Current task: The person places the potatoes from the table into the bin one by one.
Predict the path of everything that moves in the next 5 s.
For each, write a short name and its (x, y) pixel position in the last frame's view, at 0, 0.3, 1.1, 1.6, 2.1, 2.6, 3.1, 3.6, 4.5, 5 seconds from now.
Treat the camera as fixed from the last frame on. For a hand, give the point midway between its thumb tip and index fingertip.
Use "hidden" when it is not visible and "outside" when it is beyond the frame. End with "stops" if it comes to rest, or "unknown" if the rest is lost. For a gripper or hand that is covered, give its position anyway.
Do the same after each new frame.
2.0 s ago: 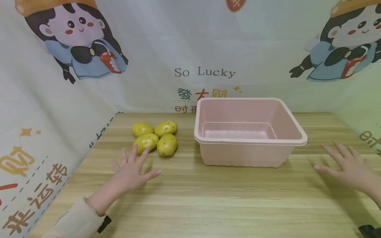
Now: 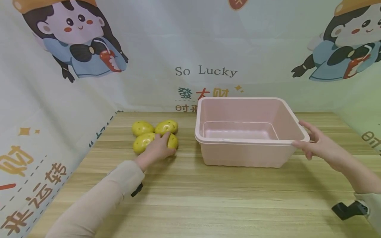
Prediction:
yellow potato: (169, 143) (169, 143) (170, 143) (170, 143) (170, 141) (171, 137) (173, 132) (175, 124) (182, 108) (194, 101)
left hand: (170, 139) (171, 139) (172, 139) (171, 139) (172, 137) (171, 131) (173, 125) (175, 118) (182, 103) (193, 95)

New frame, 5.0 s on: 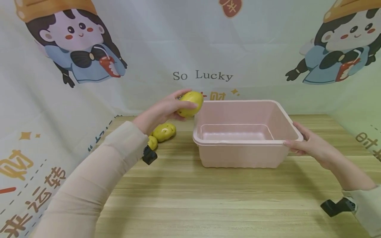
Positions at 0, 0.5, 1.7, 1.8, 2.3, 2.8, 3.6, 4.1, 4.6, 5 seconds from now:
yellow potato: (190, 104) (203, 100) (221, 100) (222, 101) (230, 116) (237, 124) (247, 139) stops
left hand: (190, 99) (203, 98) (219, 101) (220, 102) (220, 103) (213, 96) (164, 110) (150, 126) (144, 135) (147, 138)

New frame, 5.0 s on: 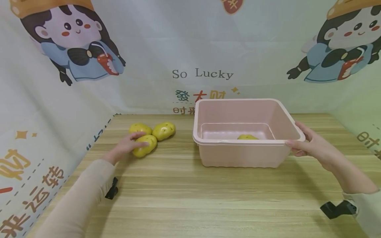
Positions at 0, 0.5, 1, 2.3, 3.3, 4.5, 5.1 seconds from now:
yellow potato: (145, 145) (146, 145) (147, 145) (148, 138) (161, 117) (174, 101) (192, 97)
left hand: (146, 137) (148, 139) (148, 140) (150, 132) (162, 112) (175, 98) (190, 95)

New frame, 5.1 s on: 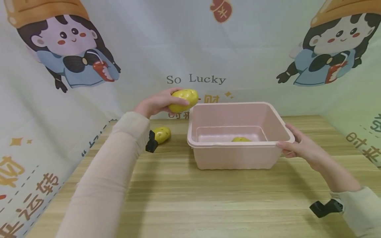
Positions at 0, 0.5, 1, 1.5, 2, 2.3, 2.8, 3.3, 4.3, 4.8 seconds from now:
yellow potato: (183, 100) (200, 95) (218, 93) (228, 97) (231, 102) (237, 129) (215, 140) stops
left hand: (184, 99) (200, 94) (216, 93) (225, 97) (227, 102) (227, 98) (201, 90) (165, 102) (159, 122) (159, 127)

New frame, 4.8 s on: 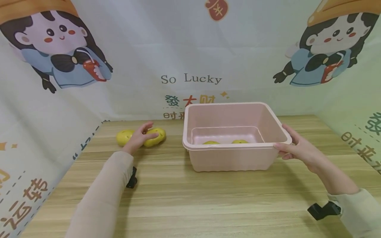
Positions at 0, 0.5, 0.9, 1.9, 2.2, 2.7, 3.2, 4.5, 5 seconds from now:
yellow potato: (155, 137) (155, 136) (156, 135) (155, 136) (155, 132) (154, 128) (153, 125) (160, 103) (170, 94)
left hand: (154, 127) (154, 131) (154, 133) (154, 134) (153, 131) (153, 125) (153, 123) (160, 102) (169, 94)

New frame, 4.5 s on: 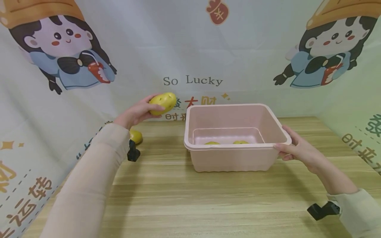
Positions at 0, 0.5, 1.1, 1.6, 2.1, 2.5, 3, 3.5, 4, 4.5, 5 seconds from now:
yellow potato: (163, 104) (172, 95) (185, 92) (201, 92) (216, 96) (226, 105) (229, 140) stops
left hand: (162, 103) (171, 95) (184, 92) (198, 91) (211, 95) (216, 99) (207, 93) (166, 97) (144, 109) (130, 121) (123, 128)

